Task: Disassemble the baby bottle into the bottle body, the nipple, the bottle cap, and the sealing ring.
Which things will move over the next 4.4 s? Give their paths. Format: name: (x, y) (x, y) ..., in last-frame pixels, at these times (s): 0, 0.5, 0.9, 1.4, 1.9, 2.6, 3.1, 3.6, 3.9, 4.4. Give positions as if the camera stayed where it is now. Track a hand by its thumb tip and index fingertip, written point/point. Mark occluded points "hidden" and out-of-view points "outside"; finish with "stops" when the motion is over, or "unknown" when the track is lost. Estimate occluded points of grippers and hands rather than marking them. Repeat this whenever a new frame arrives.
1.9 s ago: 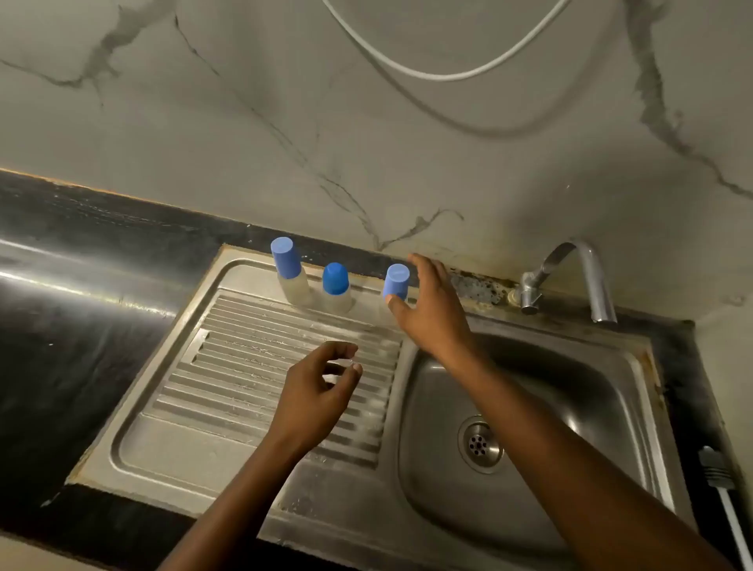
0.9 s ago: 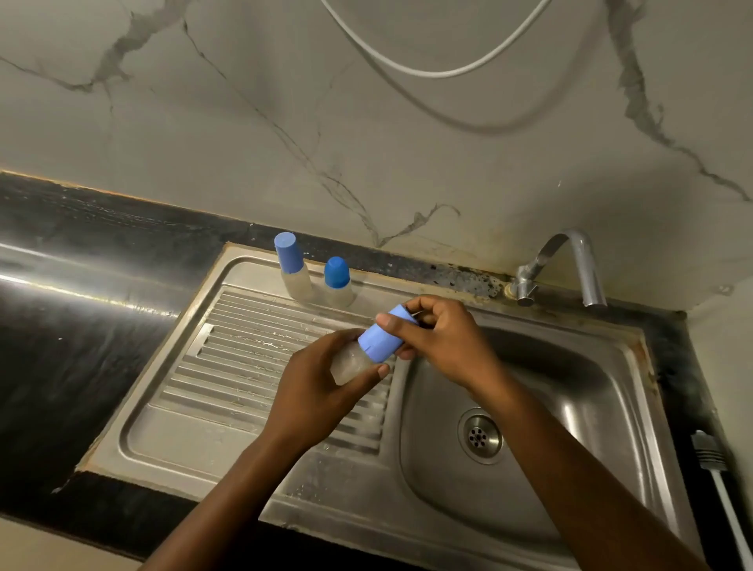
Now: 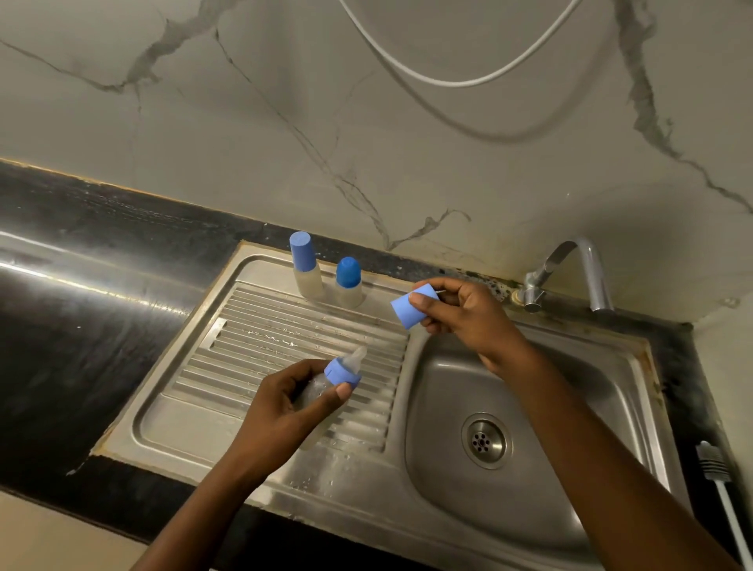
light blue bottle cap: (413, 306) (392, 315) stops
clear bottle body: (316, 394) (315, 395) (312, 390) (335, 393) (352, 406) (356, 410) (356, 410) (359, 396) (370, 357) (380, 344)
light blue sealing ring: (341, 373) (336, 372) (333, 369) (361, 375) (383, 384) (389, 391) (388, 387) (412, 379) (437, 380) (438, 382)
clear bottle nipple: (355, 357) (349, 354) (344, 352) (373, 363) (404, 370) (409, 374) (409, 378) (433, 372) (461, 378) (460, 380)
left hand: (345, 384)/(346, 369) (339, 381)/(342, 363) (335, 377)/(338, 362) (369, 400)/(352, 369) (383, 426)/(370, 387) (381, 429)/(373, 398) (382, 432)/(371, 401) (378, 417)/(368, 380) (385, 377)/(374, 345) (392, 362)/(380, 334)
right hand: (415, 298)/(414, 289) (389, 327)/(392, 316) (384, 332)/(387, 306) (366, 334)/(368, 341) (370, 380)/(381, 385) (381, 385)/(377, 371) (384, 395)/(374, 361) (413, 401)/(398, 362) (434, 400)/(427, 361) (434, 400)/(428, 362)

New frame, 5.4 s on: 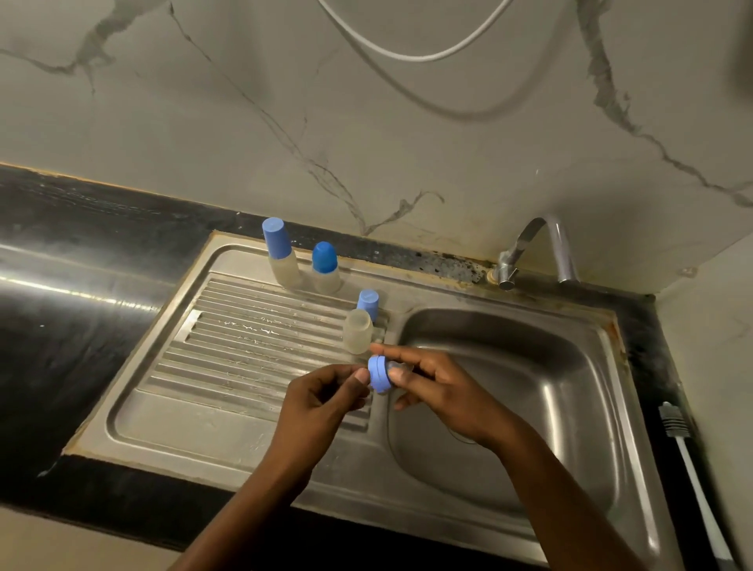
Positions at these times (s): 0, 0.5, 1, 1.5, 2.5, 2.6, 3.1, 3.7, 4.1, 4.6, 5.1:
light blue sealing ring: (379, 373) (361, 393) (365, 392) (372, 384) (372, 376) (366, 374) (351, 370) stops
clear bottle nipple: (395, 372) (371, 392) (374, 392) (356, 390) (329, 387) (328, 390) (330, 403) (340, 399) (337, 405) stops
left hand: (362, 373)/(373, 370) (348, 386)/(361, 380) (352, 387)/(365, 385) (350, 378)/(363, 375) (316, 385)/(323, 384) (316, 390)/(323, 391) (320, 401)/(325, 402) (326, 399)/(331, 400) (324, 401)/(326, 408) (306, 392)/(311, 398) (291, 349)/(298, 351)
right hand: (392, 368)/(375, 343) (379, 389)/(362, 364) (374, 387)/(363, 365) (378, 379)/(369, 359) (381, 374)/(374, 360) (372, 369)/(367, 359) (356, 367)/(359, 372) (362, 400)/(354, 384) (343, 404)/(342, 393) (345, 407)/(343, 385) (325, 275)/(328, 249)

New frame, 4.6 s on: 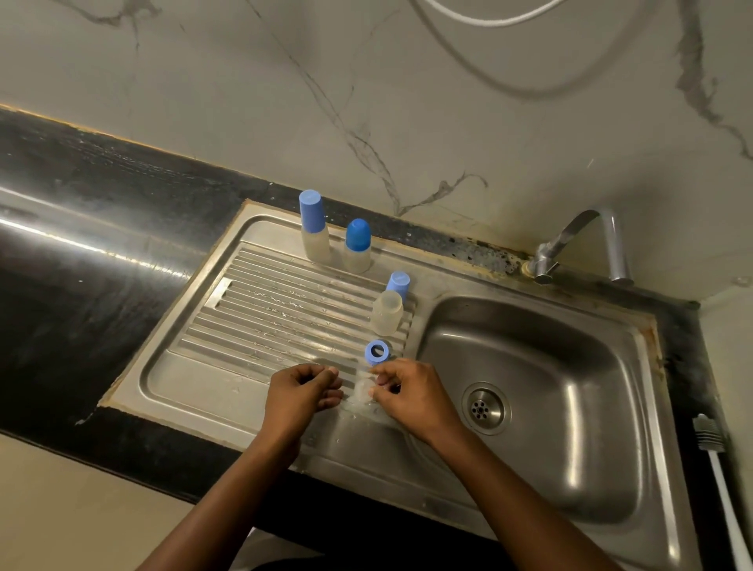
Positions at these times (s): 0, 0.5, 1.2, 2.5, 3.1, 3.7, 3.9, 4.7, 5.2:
dark blue domed cap: (358, 232) (358, 232) (354, 235) (312, 334) (337, 258) (347, 279) (349, 279) (335, 273) (335, 273)
printed clear bottle body: (358, 260) (358, 260) (344, 264) (264, 365) (265, 346) (276, 345) (276, 345) (290, 345) (280, 360)
bright blue sealing ring: (358, 246) (358, 246) (347, 247) (285, 348) (280, 323) (294, 320) (295, 321) (319, 338) (312, 342)
clear bottle nipple: hidden hidden hidden hidden (289, 306) (304, 303) (306, 304) (317, 318) (324, 328)
left hand: (333, 371)/(338, 377) (323, 327)/(329, 329) (306, 334)/(310, 329) (284, 365)/(286, 336) (282, 336)/(286, 322) (299, 340)/(292, 316) (300, 341)/(292, 312) (313, 361)/(299, 325) (294, 359)/(296, 346)
right hand: (371, 388)/(369, 366) (361, 254)/(365, 228) (344, 245)/(350, 217) (298, 331)/(298, 319) (324, 262)/(333, 246) (360, 284)/(354, 273) (356, 286)/(354, 271) (297, 315)/(316, 333) (323, 353)/(303, 316)

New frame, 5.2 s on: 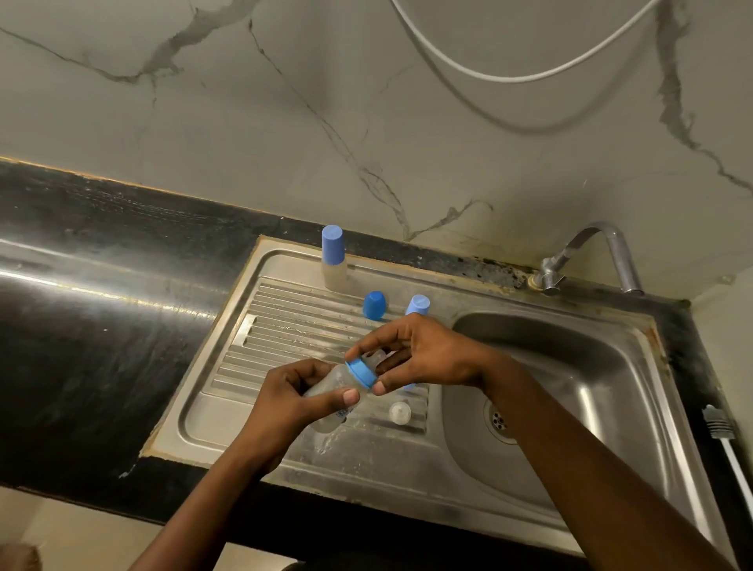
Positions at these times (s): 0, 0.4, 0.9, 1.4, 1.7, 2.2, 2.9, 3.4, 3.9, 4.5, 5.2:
printed clear bottle body: (332, 393) (334, 395) (329, 387) (339, 377) (346, 382) (347, 378) (351, 372) (352, 383) (351, 384) (360, 382) (363, 343)
bright blue sealing ring: (361, 373) (362, 370) (357, 362) (365, 351) (373, 360) (371, 354) (380, 346) (379, 350) (377, 351) (385, 350) (409, 355)
clear bottle nipple: (375, 359) (380, 362) (372, 349) (378, 337) (385, 347) (386, 342) (396, 331) (392, 334) (389, 334) hidden hidden
left hand: (357, 393)/(347, 378) (361, 396)/(343, 383) (355, 389)/(341, 369) (363, 378)/(348, 361) (367, 385)/(355, 366) (376, 378)/(357, 361) (371, 378)/(358, 351) (344, 350)/(374, 370) (343, 348)/(371, 367) (370, 372)/(377, 367) (373, 364)/(362, 335)
right hand: (376, 383)/(352, 350) (365, 376)/(352, 359) (370, 350)/(362, 337) (379, 338)/(371, 337) (388, 345)/(379, 343) (376, 345)/(371, 335) (391, 335)/(376, 326) (387, 332)/(373, 326) (388, 337)/(378, 332) (395, 333)/(384, 331) (421, 342)/(411, 341)

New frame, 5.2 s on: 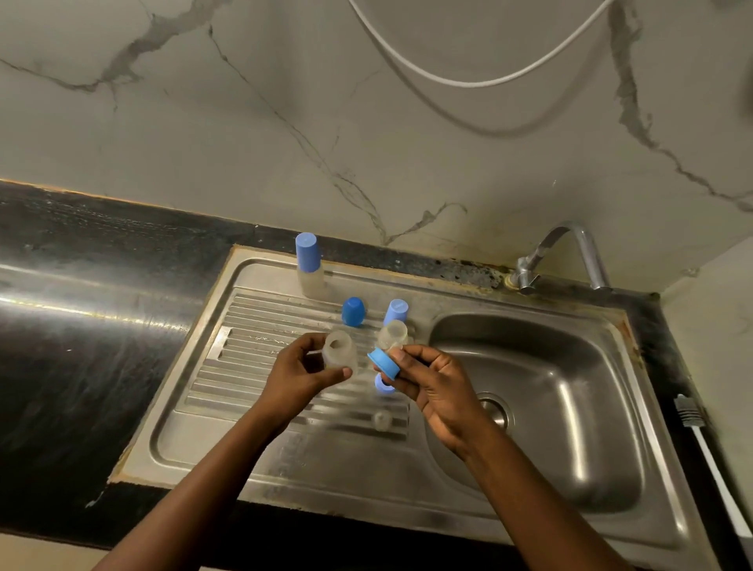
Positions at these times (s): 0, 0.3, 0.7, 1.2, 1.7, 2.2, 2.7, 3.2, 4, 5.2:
printed clear bottle body: (339, 352) (345, 335) stops
bright blue sealing ring: (384, 363) (391, 370) (393, 362) (371, 369) (357, 377) (355, 368) (342, 377) (342, 382) stops
clear bottle nipple: hidden hidden hidden hidden (349, 384) (346, 388) (313, 406) (314, 413) (329, 411) (334, 415)
left hand: (350, 372)/(338, 343) (357, 353)/(343, 326) (355, 355)/(339, 321) (340, 362)/(350, 374) (341, 381)/(356, 378) (334, 391)/(341, 392) (299, 412)/(306, 413) (302, 418)/(309, 418) (316, 413)/(320, 417) (268, 367)/(276, 366)
right hand: (394, 349)/(385, 348) (403, 357)/(392, 356) (404, 351)/(394, 349) (380, 356)/(379, 348) (366, 369)/(367, 358) (358, 373)/(362, 349) (340, 387)/(339, 358) (348, 390)/(341, 374) (333, 409)/(331, 395) (299, 280)/(301, 247)

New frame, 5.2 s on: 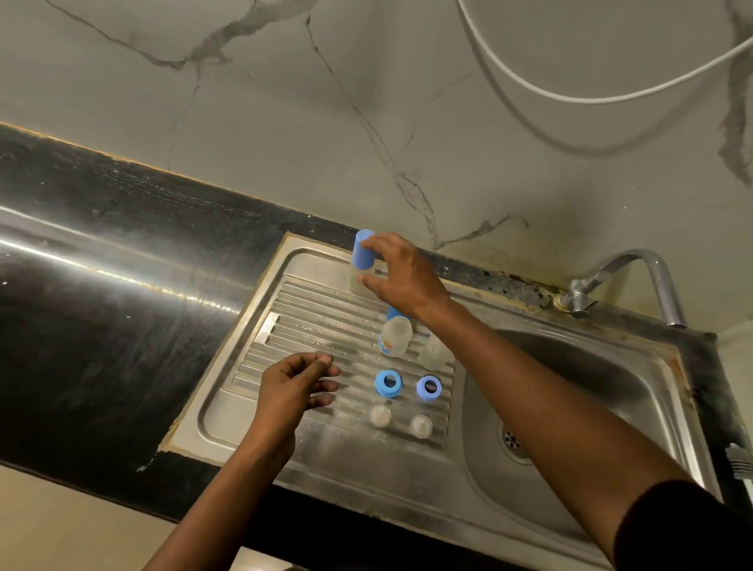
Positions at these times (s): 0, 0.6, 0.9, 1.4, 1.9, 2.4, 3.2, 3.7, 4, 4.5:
periwinkle bottle cap: (364, 245) (361, 252) (356, 271) (343, 331) (332, 334) (344, 285) (351, 301) stops
tall clear bottle body: (361, 281) (356, 283) (327, 310) (305, 369) (292, 382) (281, 392) (291, 385) (298, 381) (306, 388) (304, 384)
periwinkle sealing ring: (362, 263) (357, 266) (341, 288) (325, 351) (315, 358) (297, 360) (306, 355) (321, 356) (337, 371) (331, 361)
clear bottle nipple: hidden hidden hidden hidden hidden (305, 342) (311, 337) (331, 347) (337, 348) (346, 350)
left hand: (325, 361)/(332, 360) (313, 357)/(318, 352) (326, 352)/(306, 319) (337, 373)/(321, 341) (321, 369)/(320, 353) (302, 376)/(302, 355) (314, 370)/(307, 346) (330, 392)/(304, 358) (334, 398)/(315, 363) (329, 397)/(318, 363)
right hand: (362, 278)/(366, 245) (363, 266)/(358, 238) (345, 281)/(351, 249) (333, 333)/(340, 312) (325, 328)/(325, 321) (339, 282)/(343, 265) (353, 304)/(347, 281) (304, 319)/(329, 345) (308, 357)/(331, 363) (333, 372)/(317, 330)

